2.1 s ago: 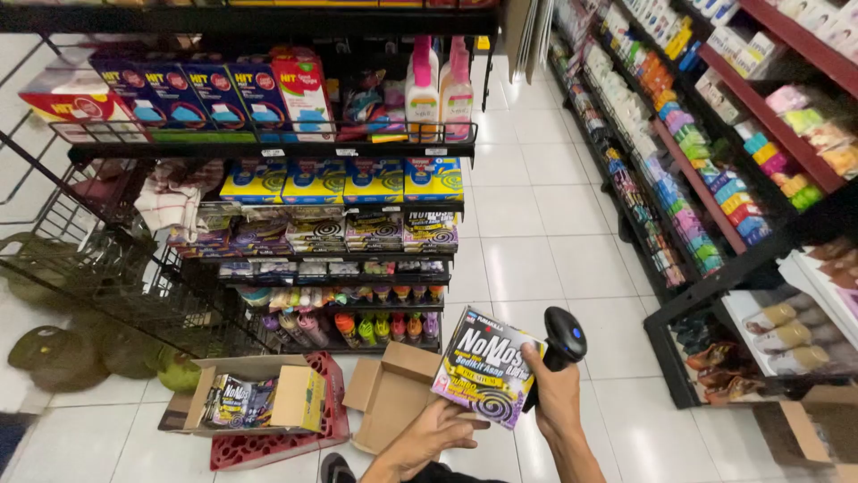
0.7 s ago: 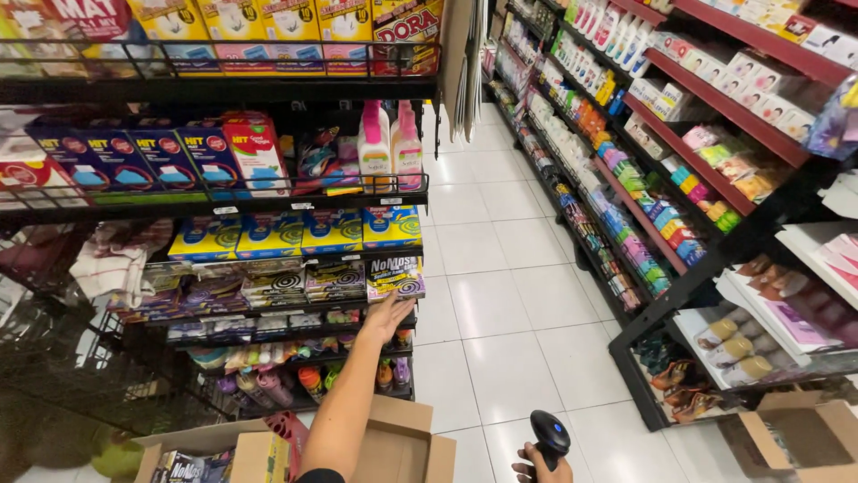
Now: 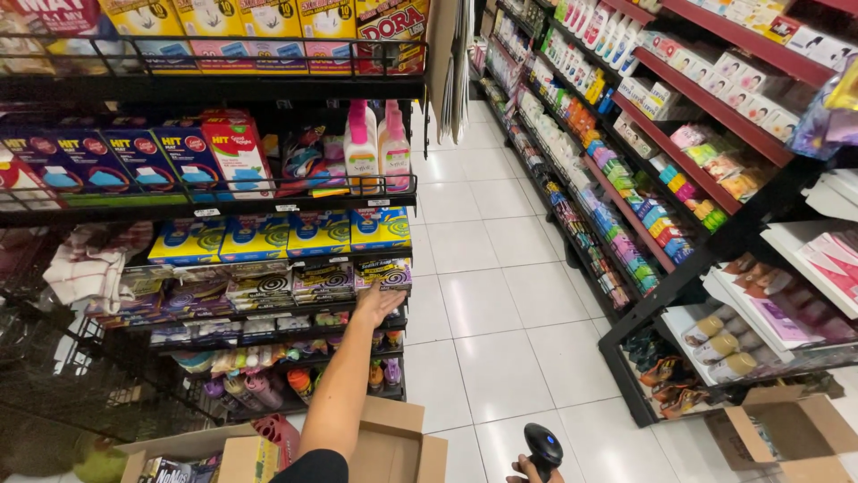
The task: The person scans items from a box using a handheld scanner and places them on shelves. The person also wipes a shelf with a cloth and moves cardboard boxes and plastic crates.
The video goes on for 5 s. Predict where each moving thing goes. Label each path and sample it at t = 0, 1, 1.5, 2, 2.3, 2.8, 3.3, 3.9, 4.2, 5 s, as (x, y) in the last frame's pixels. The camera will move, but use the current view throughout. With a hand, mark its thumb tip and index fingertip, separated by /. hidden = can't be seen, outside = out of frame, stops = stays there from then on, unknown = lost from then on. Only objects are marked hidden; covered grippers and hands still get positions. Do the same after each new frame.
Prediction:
black handheld barcode scanner: (543, 447) hidden hidden outside outside outside outside outside outside (387, 383)
NoMos mosquito coil box: (172, 472) (172, 472) (172, 472) (172, 472) (172, 472) (172, 472) (167, 459) (173, 458) (196, 462) (327, 404)
left hand: (376, 277)/(395, 291) (383, 303)/(397, 310) unknown

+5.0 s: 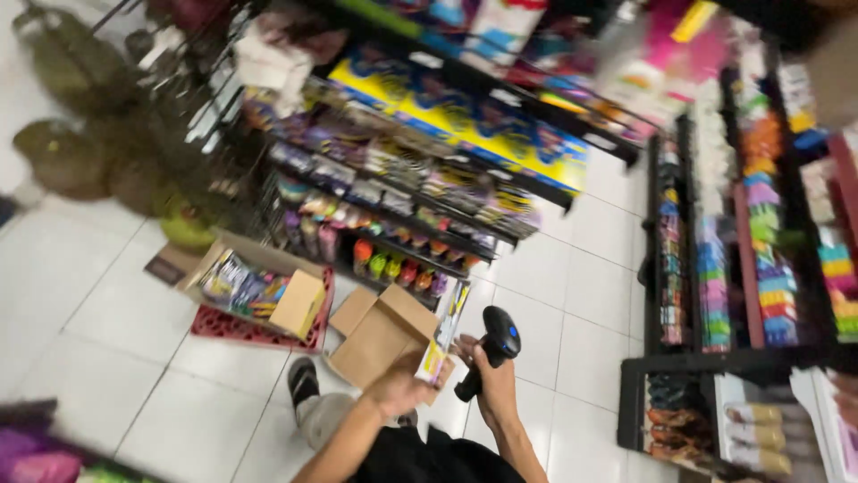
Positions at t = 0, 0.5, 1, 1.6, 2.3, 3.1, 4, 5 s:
black handheld barcode scanner: (497, 339) (605, 385) (639, 362) (540, 408) (612, 395) (604, 367) (579, 458) (573, 450)
NoMos mosquito coil box: (444, 333) (534, 390) (570, 353) (565, 317) (557, 373) (544, 358) (479, 202) (484, 194)
left hand: (422, 362)/(441, 351) (506, 390)/(526, 404) (522, 376)/(517, 340) (518, 353)/(509, 313) (488, 372)/(511, 372) (484, 386)/(489, 364) (465, 204)/(467, 207) (470, 189)/(474, 203)
right hand: (474, 346)/(469, 341) (569, 391)/(579, 370) (609, 363)/(617, 356) (519, 428)/(516, 431) (594, 393)/(589, 374) (568, 362)/(574, 354) (564, 444)/(558, 439) (557, 445)/(549, 440)

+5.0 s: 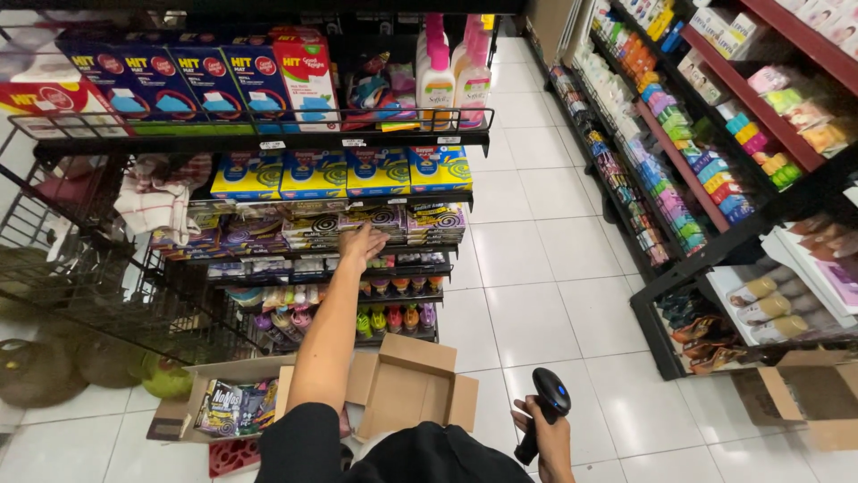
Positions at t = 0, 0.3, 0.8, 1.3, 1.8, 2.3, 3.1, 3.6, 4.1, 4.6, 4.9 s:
black handheld barcode scanner: (548, 397) (542, 398) (539, 398) (538, 400) (472, 444) (467, 431) (461, 446) (454, 446) (445, 340) (475, 388) (475, 407)
NoMos mosquito coil box: (227, 407) (227, 407) (227, 407) (227, 407) (227, 407) (227, 407) (212, 414) (241, 389) (370, 356) (421, 361) (433, 356)
left hand: (368, 221)/(378, 231) (370, 220)/(379, 230) (373, 219)/(381, 229) (352, 259)/(381, 262) (283, 454)/(283, 454) (259, 421)/(232, 424) (245, 429)/(237, 444) (271, 429)/(281, 418) (388, 411)/(398, 399) (420, 371)/(450, 354) (413, 379)/(451, 353)
right hand: (531, 400)/(527, 400) (525, 400)/(522, 400) (522, 402)/(519, 403) (519, 407)/(517, 411) (472, 460)/(482, 440) (458, 443)/(473, 436) (452, 458)/(468, 450) (449, 461)/(465, 468) (419, 365)/(430, 362) (460, 393)/(467, 372) (471, 401)/(476, 382)

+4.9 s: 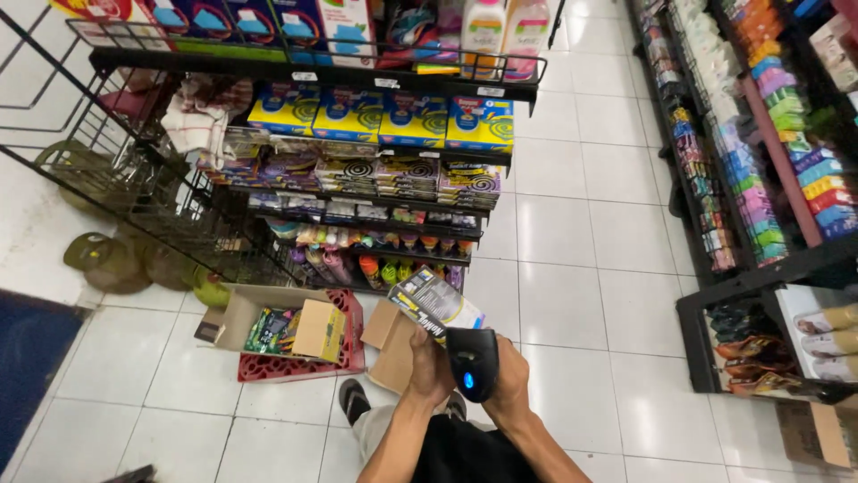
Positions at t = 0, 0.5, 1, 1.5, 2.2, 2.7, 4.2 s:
black handheld barcode scanner: (472, 362) (488, 369) (482, 367) (486, 348) (572, 312) (605, 344) (584, 348)
NoMos mosquito coil box: (436, 303) (429, 289) (427, 294) (441, 315) (514, 280) (498, 213) (485, 172)
left hand: (417, 324)/(462, 309) (376, 297)/(437, 265) (372, 301)/(434, 268) (429, 321)/(428, 301) (486, 308)/(486, 299) (476, 243)/(473, 237) (471, 182)/(466, 192)
right hand: (470, 356)/(478, 339) (479, 399)/(478, 381) (468, 394)/(472, 397) (466, 376)/(485, 344) (545, 315)/(545, 315) (583, 345)/(577, 346) (566, 350)/(564, 349)

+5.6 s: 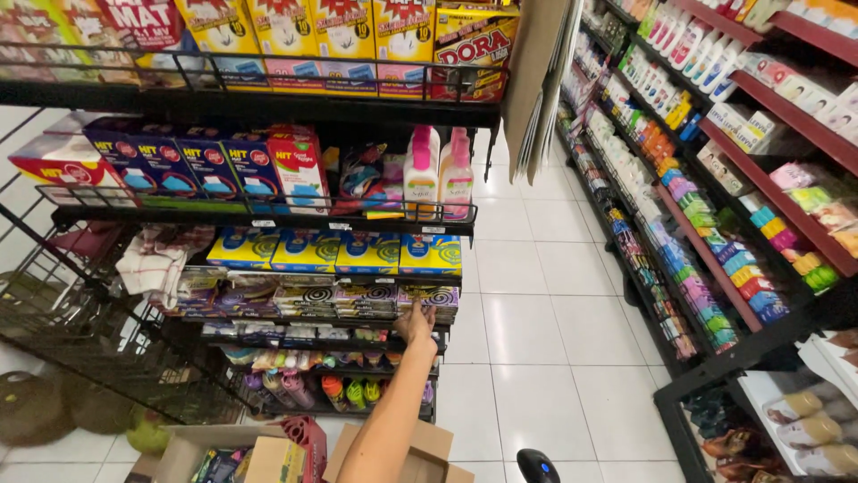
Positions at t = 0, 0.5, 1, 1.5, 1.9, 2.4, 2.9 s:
black handheld barcode scanner: hidden hidden (528, 482) (481, 474) outside outside outside
left hand: (419, 298)/(423, 304) (421, 299)/(422, 307) (402, 372)/(403, 373) outside outside outside outside

